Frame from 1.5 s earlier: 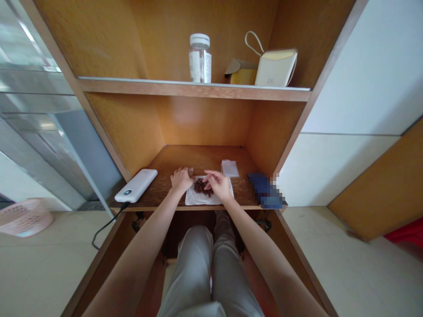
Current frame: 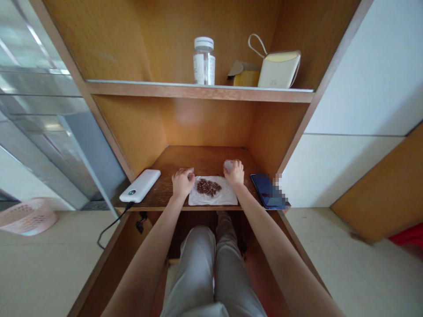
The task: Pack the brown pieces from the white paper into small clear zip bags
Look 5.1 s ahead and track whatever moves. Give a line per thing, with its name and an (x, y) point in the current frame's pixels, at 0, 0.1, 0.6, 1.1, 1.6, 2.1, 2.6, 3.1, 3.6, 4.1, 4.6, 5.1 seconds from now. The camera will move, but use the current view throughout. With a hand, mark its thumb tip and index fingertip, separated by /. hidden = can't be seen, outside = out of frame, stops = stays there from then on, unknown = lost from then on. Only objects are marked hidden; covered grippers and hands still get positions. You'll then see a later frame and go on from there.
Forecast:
small clear zip bag: (229, 166) (230, 166) (231, 160) (232, 157) (214, 163) (209, 165) (205, 167) (207, 167) (205, 168) (209, 174) stops
left hand: (193, 175)/(194, 173) (193, 175)/(194, 173) (193, 175)/(195, 173) (192, 174)/(194, 172) (189, 163)/(197, 168) (209, 167)/(210, 171) (210, 172)/(213, 172) (211, 176)/(214, 177) (211, 173)/(213, 174) (207, 181)/(213, 164) (211, 184)/(214, 169) (211, 182)/(212, 172)
right hand: (227, 168)/(230, 163) (227, 169)/(231, 163) (233, 166)/(232, 165) (227, 164)/(227, 165) (214, 174)/(211, 173) (217, 173)/(213, 166) (214, 176)/(210, 170) (219, 174)/(217, 175) (215, 176)/(210, 172) (208, 180)/(209, 168) (209, 178)/(207, 172) (213, 175)/(209, 176)

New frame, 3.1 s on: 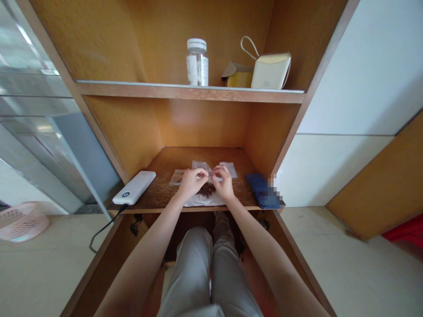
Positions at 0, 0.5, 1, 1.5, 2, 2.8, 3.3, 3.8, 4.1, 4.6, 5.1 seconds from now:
small clear zip bag: (202, 168) (200, 169) (203, 174) (202, 177) (202, 175) (188, 178) (189, 180) stops
left hand: (206, 176)/(210, 177) (206, 174)/(208, 175) (202, 182)/(208, 165) (206, 184)/(209, 170) (206, 182)/(207, 172) (195, 182)/(192, 173) (196, 185)/(195, 175) stops
right hand: (214, 174)/(212, 176) (210, 176)/(205, 172) (203, 181)/(204, 168) (204, 179)/(202, 173) (208, 176)/(204, 176) (204, 189)/(207, 190) (206, 178)/(208, 180) (196, 178)/(195, 179) (208, 176)/(207, 178) (213, 182)/(214, 183) (199, 176)/(198, 179)

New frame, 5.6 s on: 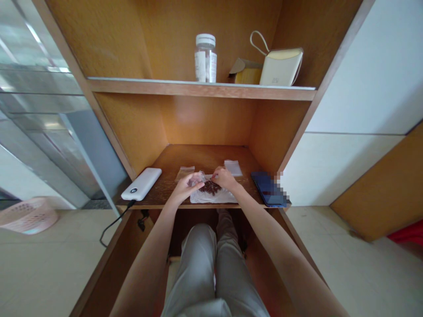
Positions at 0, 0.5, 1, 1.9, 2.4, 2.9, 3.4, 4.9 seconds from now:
right hand: (214, 178)/(213, 180) (205, 175)/(206, 175) (212, 180)/(211, 181) (208, 174)/(208, 177) (205, 190)/(204, 187) (205, 185)/(205, 187) (205, 172)/(205, 175) (210, 172)/(210, 175)

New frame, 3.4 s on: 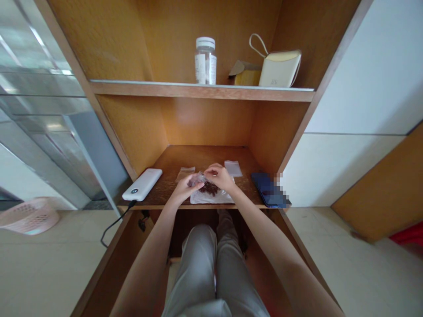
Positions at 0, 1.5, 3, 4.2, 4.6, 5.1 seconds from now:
small clear zip bag: (196, 180) (204, 179) (203, 187) stops
left hand: (203, 184)/(202, 175) (198, 179)/(197, 180) (199, 179)/(199, 182) (197, 177)/(199, 182) (197, 179)/(199, 182) (199, 181)/(200, 183)

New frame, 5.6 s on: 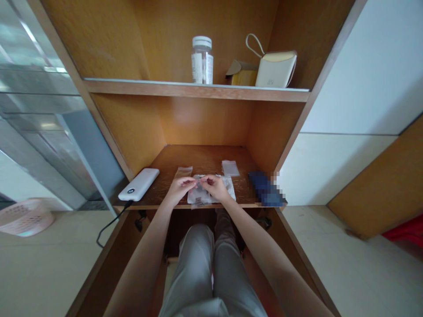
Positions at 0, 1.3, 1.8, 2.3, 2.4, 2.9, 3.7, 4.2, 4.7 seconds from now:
small clear zip bag: (200, 190) (197, 172) (183, 172) stops
small clear zip bag: (230, 167) (230, 167) (230, 167) (230, 167) (230, 167) (230, 167) (229, 166) (232, 155) (220, 164)
left hand: (197, 182)/(198, 184) (191, 174)/(190, 175) (179, 170)/(177, 174) (175, 170)/(174, 170) (174, 165)/(173, 163) (197, 181)/(197, 185) (198, 181)/(197, 186) (199, 181)/(197, 186) (196, 177)/(195, 182)
right hand: (201, 183)/(200, 183) (211, 171)/(211, 171) (210, 173)/(210, 171) (210, 172)/(209, 171) (210, 173)/(209, 172) (204, 180)/(201, 177) (224, 169)/(228, 163) (234, 161)/(233, 162) (219, 169)/(217, 171)

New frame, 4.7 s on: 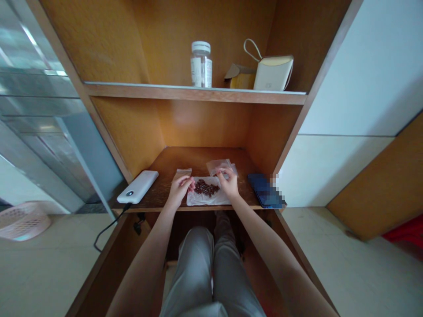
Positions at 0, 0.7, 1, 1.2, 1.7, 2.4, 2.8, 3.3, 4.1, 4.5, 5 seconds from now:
small clear zip bag: (219, 166) (210, 170) (202, 171) (201, 170) (200, 171) (203, 172) (203, 174) (204, 175) (193, 184) stops
left hand: (195, 179)/(194, 184) (204, 170)/(205, 175) (211, 174)/(210, 173) (211, 174)/(211, 175) (207, 174)/(209, 177) (206, 178)/(210, 180) (207, 177)/(208, 180) (202, 180)/(204, 167) (201, 190)/(198, 179) stops
right hand: (218, 171)/(216, 173) (214, 176)/(210, 169) (213, 177)/(206, 170) (211, 179)/(206, 171) (209, 179)/(207, 176) (214, 176)/(213, 178) (213, 178)/(206, 176) (208, 180)/(208, 174) (225, 167)/(225, 167) (221, 184)/(220, 187) (220, 185)/(219, 186)

